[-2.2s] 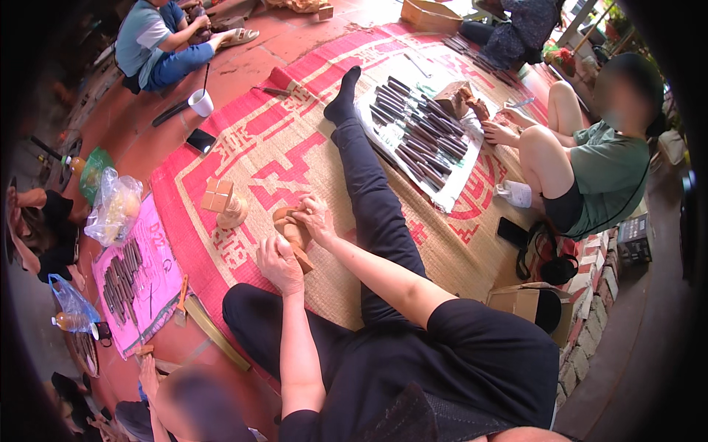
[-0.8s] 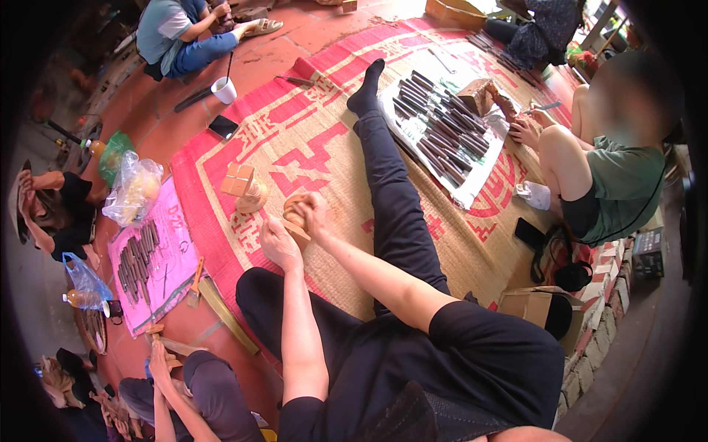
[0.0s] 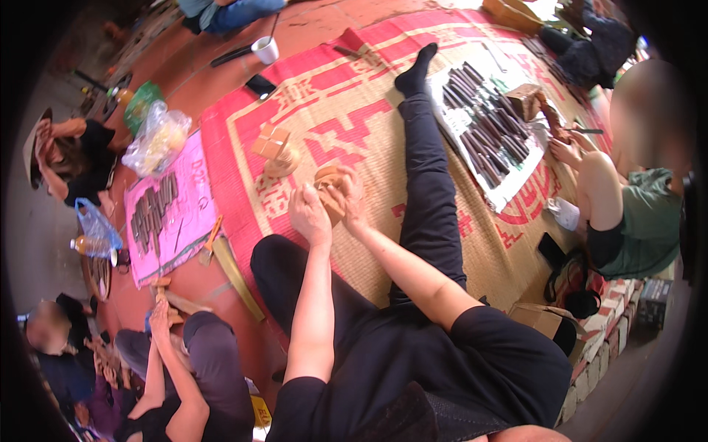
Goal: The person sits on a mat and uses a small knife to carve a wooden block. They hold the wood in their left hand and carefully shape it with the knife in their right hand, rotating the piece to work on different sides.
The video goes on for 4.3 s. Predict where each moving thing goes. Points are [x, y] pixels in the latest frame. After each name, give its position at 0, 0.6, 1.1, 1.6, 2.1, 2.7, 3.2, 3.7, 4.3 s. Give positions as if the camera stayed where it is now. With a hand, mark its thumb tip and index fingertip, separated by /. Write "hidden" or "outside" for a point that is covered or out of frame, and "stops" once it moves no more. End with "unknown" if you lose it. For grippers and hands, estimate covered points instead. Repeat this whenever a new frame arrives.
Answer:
carved wooden block with round base: [330, 193] [331, 190] [334, 192] [320, 190] [328, 188] [323, 187] [325, 187] [338, 182] [344, 184]
left hand: [306, 186]/[309, 192] [307, 188]/[312, 194] [304, 188]/[309, 194] [290, 181]/[299, 188] [291, 183]/[300, 189] [286, 182]/[295, 189] [287, 182]/[299, 189] [304, 178]/[311, 189] [307, 170]/[316, 182]
right hand: [329, 186]/[337, 183] [336, 176]/[344, 172] [349, 177]/[355, 175] [319, 184]/[325, 182] [341, 184]/[348, 182] [343, 187]/[348, 186] [340, 188]/[345, 189] [349, 176]/[355, 174] [352, 173]/[357, 171]

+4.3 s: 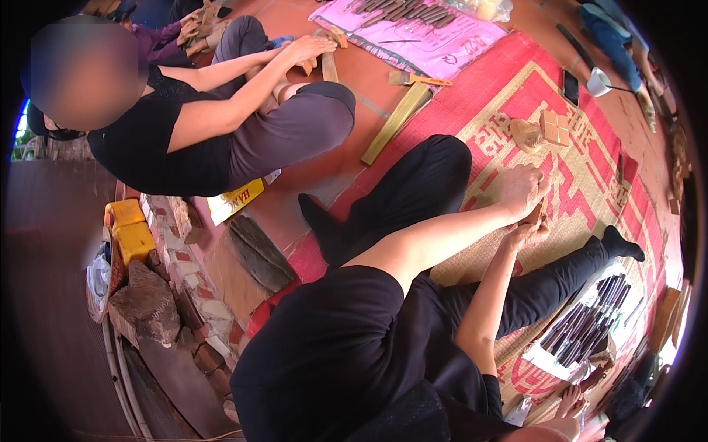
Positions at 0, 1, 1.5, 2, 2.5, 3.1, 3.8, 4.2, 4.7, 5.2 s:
left hand: [548, 175]/[535, 185] [555, 171]/[541, 181] [552, 176]/[539, 183] [545, 177]/[535, 179] [545, 183]/[534, 184] [535, 187]/[525, 189] [533, 200]/[529, 199] [537, 208]/[534, 207] [544, 213]/[539, 211] [541, 205]/[538, 203]
right hand: [541, 213]/[540, 216] [542, 206]/[546, 205] [544, 201]/[545, 201] [539, 199]/[540, 200] [541, 201]/[542, 204] [538, 205]/[542, 208] [541, 209]/[545, 212] [545, 209]/[547, 211] [546, 212]/[546, 213] [543, 218]/[545, 218]

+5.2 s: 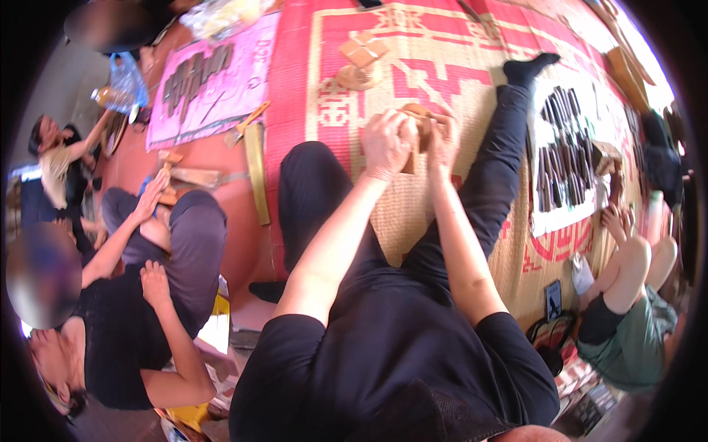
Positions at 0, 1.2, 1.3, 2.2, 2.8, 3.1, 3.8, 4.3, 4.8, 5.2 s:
carved wooden block with round base: [416, 135] [399, 156] [399, 157] [393, 150] [385, 148] [386, 150] [380, 148] stops
small brown carving tool: hidden [431, 159] [431, 160] [425, 162] [415, 152] [407, 153] [394, 145] [407, 145] stops
left hand: [408, 121]/[406, 121] [385, 109]/[374, 118] [385, 109]/[374, 118] [407, 105]/[386, 114] [368, 95]/[360, 111] [368, 98]/[362, 110] [361, 97]/[361, 113] [359, 98]/[362, 114] [359, 99]/[361, 118] [360, 98]/[361, 111]
right hand: [430, 121]/[432, 120] [437, 150]/[435, 151] [437, 151]/[434, 152] [420, 159]/[423, 160] [417, 154]/[420, 156] [405, 156]/[412, 147] [390, 149]/[395, 139] [402, 157]/[407, 148] [405, 154]/[414, 153] [405, 152]/[413, 151]

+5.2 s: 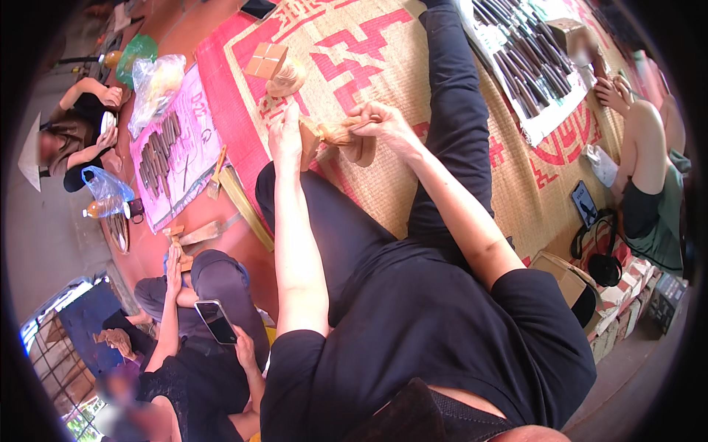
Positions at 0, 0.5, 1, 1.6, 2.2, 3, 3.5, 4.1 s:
left hand: [289, 105]/[301, 114] [299, 106]/[310, 118] [311, 101]/[317, 116] [311, 100]/[315, 120] [302, 102]/[311, 117] [298, 103]/[303, 115] stops
right hand: [355, 131]/[362, 126] [364, 130]/[371, 127] [370, 127]/[377, 124] [354, 134]/[359, 128] [363, 129]/[367, 125] [351, 125]/[356, 116] [342, 135]/[347, 128] [352, 129]/[355, 120]

